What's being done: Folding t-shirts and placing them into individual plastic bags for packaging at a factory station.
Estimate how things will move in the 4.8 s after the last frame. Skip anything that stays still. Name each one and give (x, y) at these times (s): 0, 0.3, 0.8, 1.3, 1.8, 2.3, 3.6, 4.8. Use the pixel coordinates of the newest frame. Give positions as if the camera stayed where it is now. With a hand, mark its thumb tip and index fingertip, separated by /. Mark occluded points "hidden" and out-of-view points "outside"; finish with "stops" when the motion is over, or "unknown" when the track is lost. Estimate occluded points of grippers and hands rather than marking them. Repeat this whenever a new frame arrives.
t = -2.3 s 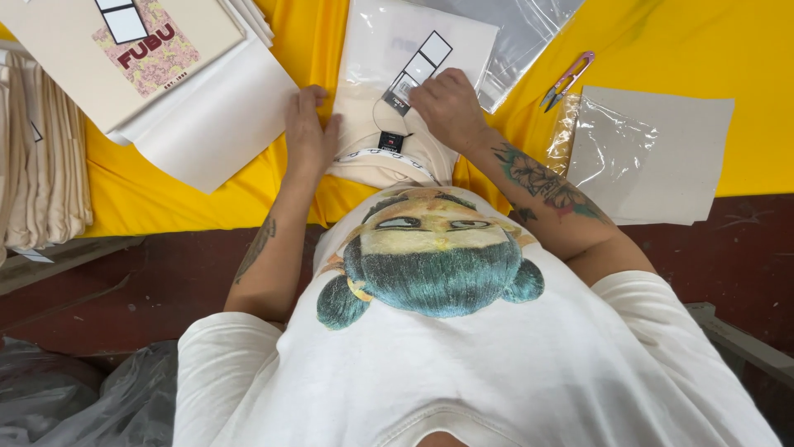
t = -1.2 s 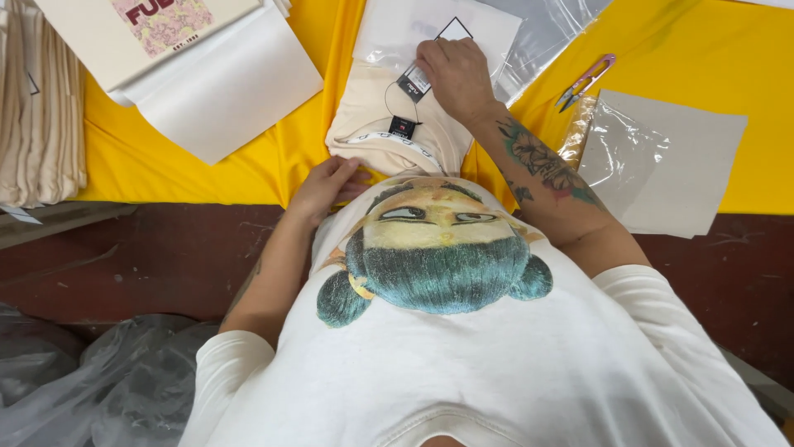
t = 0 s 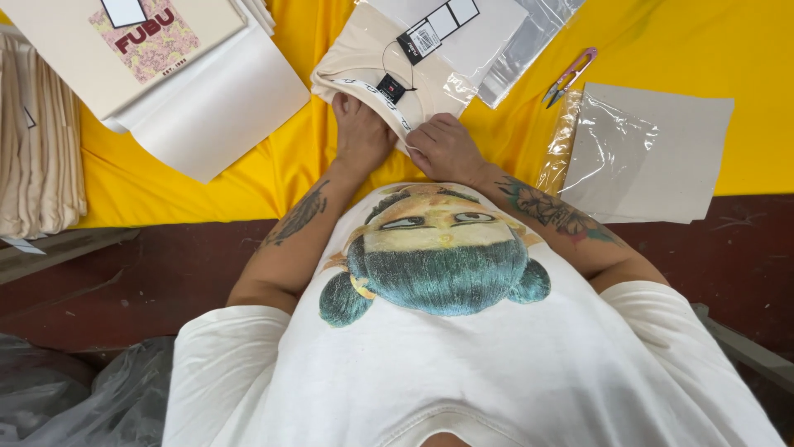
folded cream t-shirt with tags: (416, 56) (418, 55) (416, 57) (411, 60) (413, 46) (418, 43) (423, 44) (425, 10)
clear plastic bag: (444, 35) (444, 35) (444, 35) (444, 35) (444, 35) (446, 7) (449, 3) (432, 6)
left hand: (397, 118)/(390, 103) (406, 98)/(397, 69) (348, 97)/(346, 78) (309, 90)/(313, 91) (353, 111)/(349, 110) (390, 79)/(385, 71) (390, 92)/(388, 78) (347, 77)/(353, 82)
right hand: (406, 148)/(409, 141) (409, 144)/(411, 141) (414, 152)/(416, 149) (408, 158)/(412, 148) (378, 154)/(375, 117) (452, 65)/(441, 36) (435, 23)/(430, 11) (335, 82)/(324, 77)

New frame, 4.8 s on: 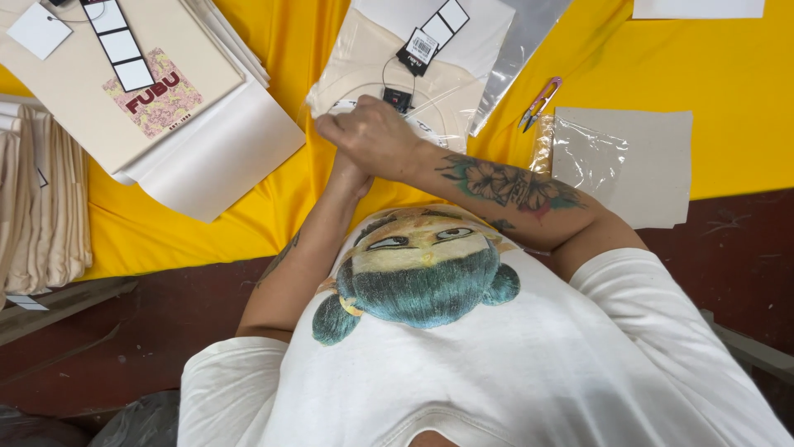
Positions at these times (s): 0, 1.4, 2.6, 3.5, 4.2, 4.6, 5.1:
folded cream t-shirt with tags: (409, 62) (405, 60) (402, 63) (396, 73) (420, 102) (425, 107) (429, 105)
clear plastic bag: (416, 60) (392, 81) (398, 82) (392, 94) (413, 111) (417, 114) (421, 112)
left hand: (344, 123)/(349, 127) (333, 64)/(356, 62) (425, 145)/(430, 120) (406, 157)/(444, 144) (333, 132)/(332, 113) (332, 137)/(331, 115) (340, 112)/(331, 108)
right hand: (334, 128)/(324, 125) (324, 196)/(347, 198) (377, 204)/(361, 202) (451, 120)/(451, 126) (386, 149)/(395, 132) (389, 146)/(389, 126) (385, 152)/(391, 127)

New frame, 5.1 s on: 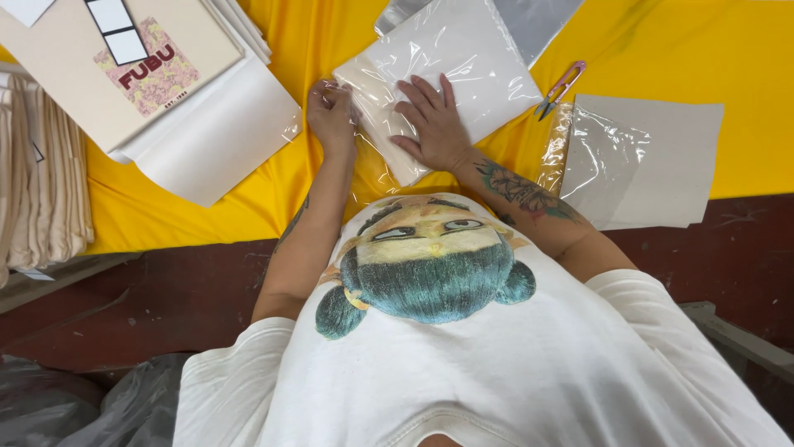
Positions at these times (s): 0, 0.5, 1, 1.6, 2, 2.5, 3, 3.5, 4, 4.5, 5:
folded cream t-shirt with tags: (438, 87) (435, 86) (431, 46) (441, 57) (440, 55) (436, 50) (437, 55) (443, 18) (448, 5) (429, 49) (436, 55)
clear plastic bag: (429, 93) (426, 92) (409, 77) (425, 82) (423, 78) (421, 77) (422, 80) (436, 58) (443, 25) (428, 65) (436, 67)
left hand: (344, 89)/(334, 84) (341, 93)/(325, 78) (352, 145)/(362, 130) (395, 133)/(400, 125) (400, 130)/(396, 134) (292, 243)/(291, 250) (306, 231)/(319, 208) (488, 24)/outside outside (374, 130)/(401, 108) (382, 122)/(394, 110)
right hand: (388, 136)/(396, 109) (386, 135)/(390, 103) (415, 121)/(389, 98) (427, 114)/(415, 85) (427, 113)/(413, 84) (441, 103)/(424, 87) (462, 138)/(466, 141) (491, 121)/(485, 98) (476, 117)/(463, 90) (487, 121)/(469, 107) (501, 90)/(484, 95)

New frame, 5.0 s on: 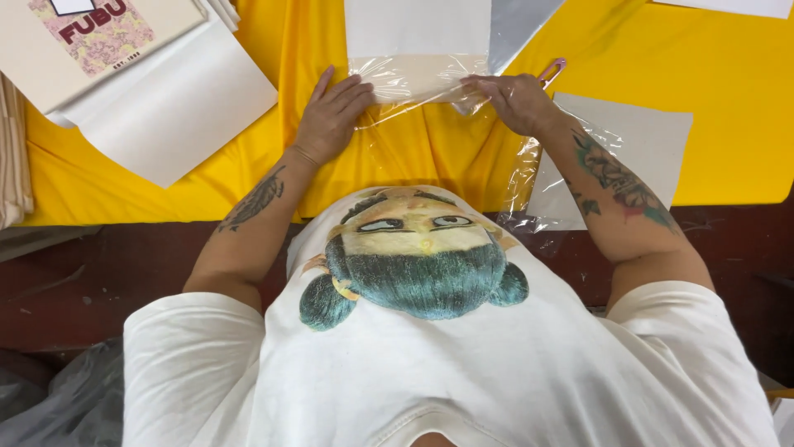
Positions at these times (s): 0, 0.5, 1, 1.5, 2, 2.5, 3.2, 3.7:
folded cream t-shirt with tags: (418, 40) (405, 19) (400, 9) outside outside outside hidden hidden
clear plastic bag: (418, 52) (404, 22) (400, 12) (401, 2) outside outside hidden hidden
left hand: (358, 105)/(372, 94) (343, 47)/(349, 51) (328, 21)/(333, 33) (327, 8)/(322, 18) (404, 45)/(401, 4) (376, 75)/(383, 24) outside (353, 55)/(361, 54)
right hand: (482, 81)/(466, 86) (480, 29)/(469, 38) (475, 15)/(472, 23) (470, 5)/(480, 20) (477, 11)/(486, 23) outside/(449, 4) (412, 63)/(422, 39) (428, 49)/(434, 34)

